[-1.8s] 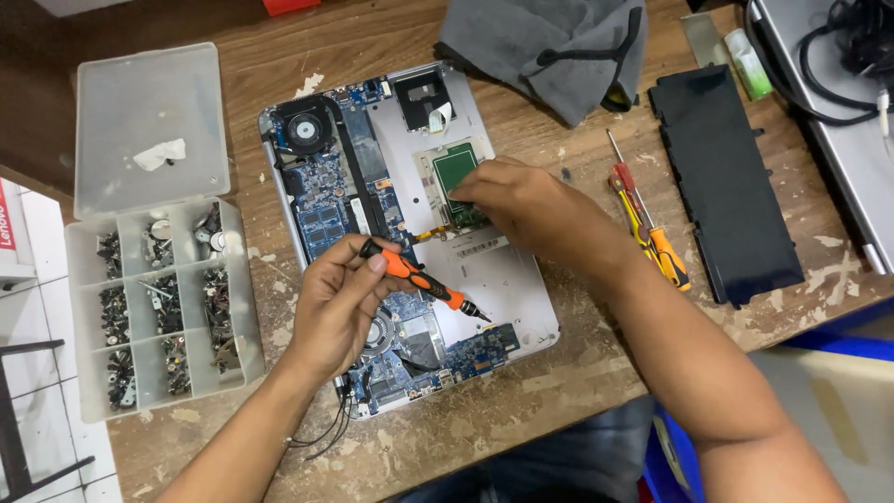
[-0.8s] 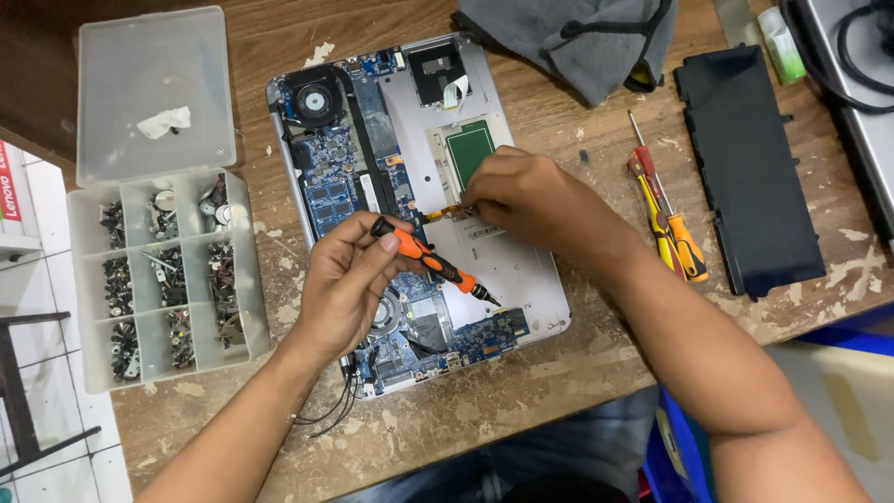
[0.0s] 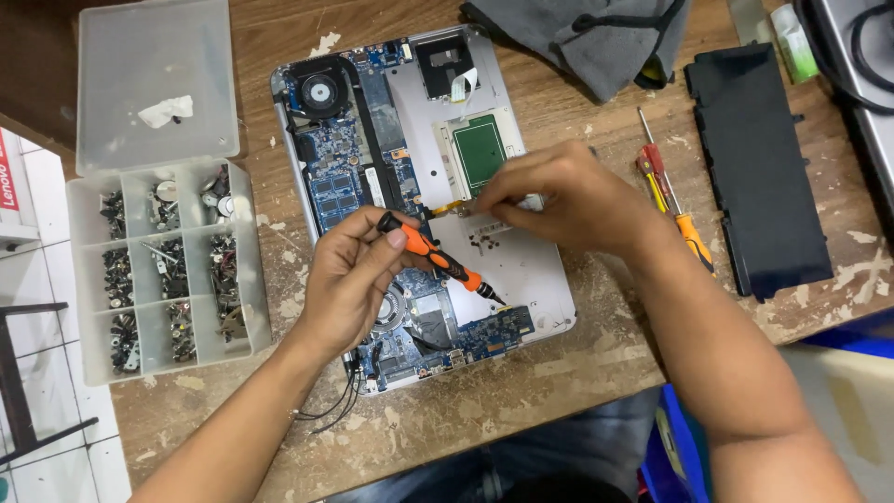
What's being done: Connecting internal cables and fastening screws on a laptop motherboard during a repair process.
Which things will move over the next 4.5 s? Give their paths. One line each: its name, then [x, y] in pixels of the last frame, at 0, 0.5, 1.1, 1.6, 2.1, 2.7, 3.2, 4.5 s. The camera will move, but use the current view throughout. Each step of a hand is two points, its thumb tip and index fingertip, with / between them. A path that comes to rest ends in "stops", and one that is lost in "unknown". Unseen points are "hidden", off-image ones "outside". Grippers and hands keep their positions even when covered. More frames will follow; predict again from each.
orange and black precision screwdriver: [439, 257] [436, 257] [435, 258] [434, 254] [426, 245] [428, 242] [431, 230] [457, 249]
left hand: [398, 234]/[417, 224] [395, 234]/[414, 224] [392, 234]/[412, 225] [393, 233]/[413, 223] [383, 228]/[400, 217] [384, 230]/[401, 215] [382, 228]/[398, 208] [424, 262]/[417, 225]
right hand: [490, 213]/[473, 217] [490, 188]/[472, 184] [490, 189]/[473, 182] [490, 219]/[460, 193] [477, 197]/[458, 184] [512, 165]/[494, 141] [502, 157]/[491, 142] [475, 253]/[469, 245]

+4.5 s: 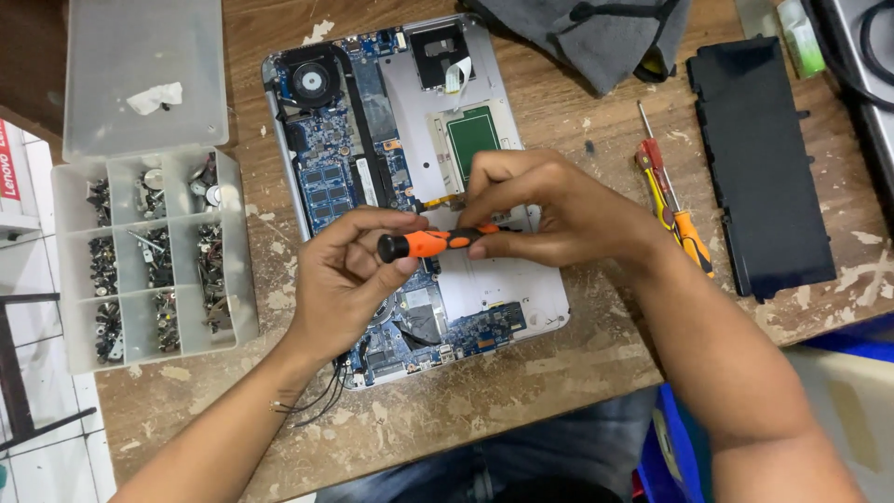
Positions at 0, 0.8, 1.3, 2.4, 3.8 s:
orange and black precision screwdriver: [444, 242] [502, 174] [498, 174] [497, 194] [419, 232]
left hand: [411, 254]/[405, 216] [430, 268]/[444, 261] [429, 265]/[442, 260] [431, 268]/[431, 252] [342, 311]/[340, 262]
right hand: [462, 246]/[456, 237] [480, 206]/[483, 201] [477, 201]/[471, 192] [462, 227]/[460, 210] [411, 272]/[432, 181]

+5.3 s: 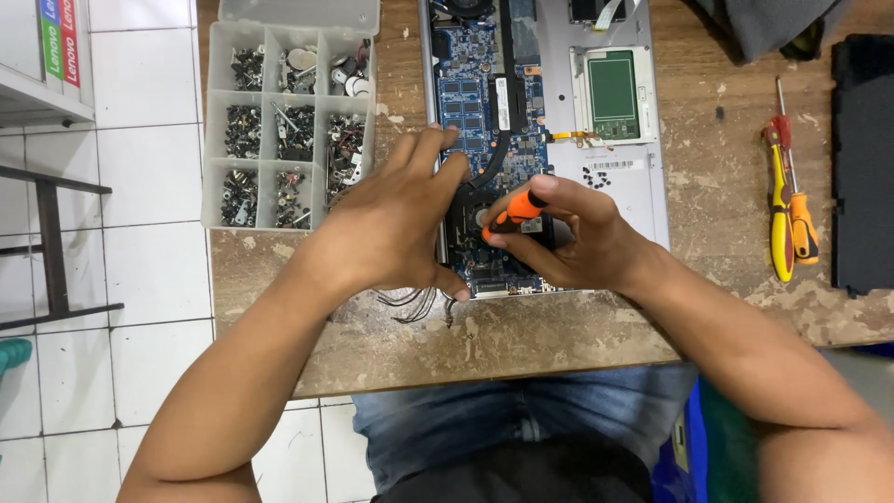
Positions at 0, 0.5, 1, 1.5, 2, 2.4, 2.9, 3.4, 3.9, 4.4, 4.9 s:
orange and black precision screwdriver: [513, 214] [512, 202] [513, 198] [496, 238] [477, 231] [490, 238] [488, 241] [486, 244] [484, 236] [476, 246] [494, 229]
left hand: [454, 308]/[456, 187] [459, 309]/[456, 189] [459, 309]/[456, 187] [457, 313]/[456, 187] [462, 302]/[458, 188] [448, 254]/[454, 186] [440, 242]/[452, 186] [451, 241]/[455, 185] [458, 240]/[461, 209] [449, 241]/[464, 207] [454, 242]/[460, 216]
right hand: [499, 240]/[534, 176] [497, 235]/[534, 155] [496, 233]/[533, 153] [484, 256]/[493, 219] [487, 246]/[471, 217] [485, 254]/[471, 215] [476, 267]/[457, 251] [487, 253]/[475, 228] [479, 253]/[471, 223] [478, 256]/[469, 238] [479, 251]/[490, 210]

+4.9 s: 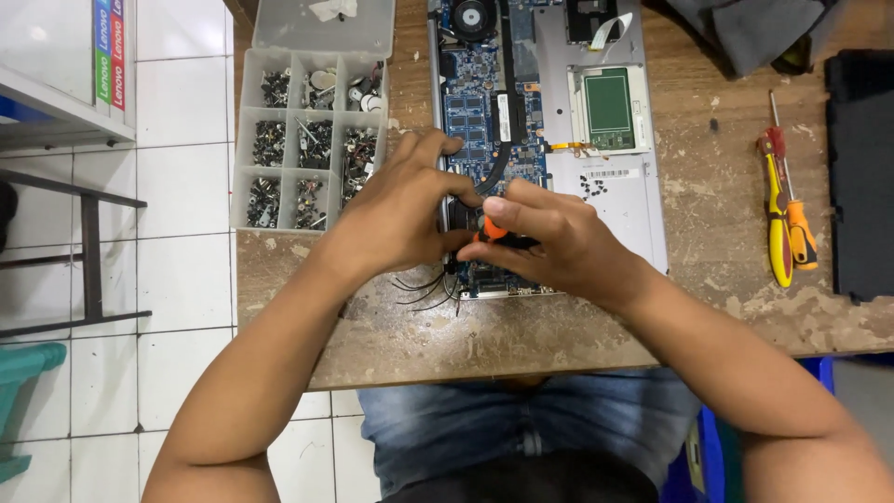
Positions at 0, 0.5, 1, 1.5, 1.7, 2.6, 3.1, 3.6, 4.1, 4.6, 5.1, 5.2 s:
orange and black precision screwdriver: [492, 228] [486, 241] [478, 247] [487, 240] [492, 231] [487, 232] [501, 218] [516, 203] [532, 172] [542, 174] [538, 180] [536, 181]
left hand: [457, 243]/[463, 219] [457, 244]/[460, 209] [455, 246]/[457, 212] [453, 253]/[460, 214] [454, 254]/[461, 213] [453, 248]/[460, 212] [449, 250]/[456, 215] [455, 245]/[459, 214] [465, 245]/[461, 208] [474, 243]/[484, 209] [474, 242]/[485, 216] [475, 241]/[485, 216]
right hand: [479, 250]/[487, 208] [474, 257]/[474, 228] [475, 255]/[469, 230] [481, 255]/[482, 220] [484, 252]/[487, 213] [484, 253]/[479, 217] [496, 252]/[460, 244] [498, 232]/[535, 158] [513, 201]/[558, 123] [518, 206]/[553, 124] [515, 209]/[537, 135] [515, 209]/[535, 136]

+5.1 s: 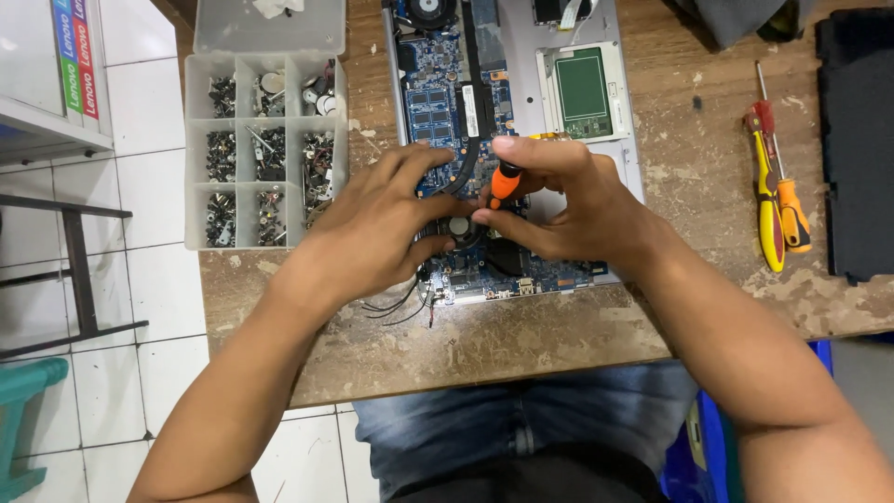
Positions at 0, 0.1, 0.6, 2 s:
orange and black precision screwdriver: [503, 182] [501, 183] [500, 204] [506, 195]
right hand: [484, 212]/[496, 135] [484, 212]/[493, 136] [495, 227]/[494, 174] [485, 223]/[497, 155]

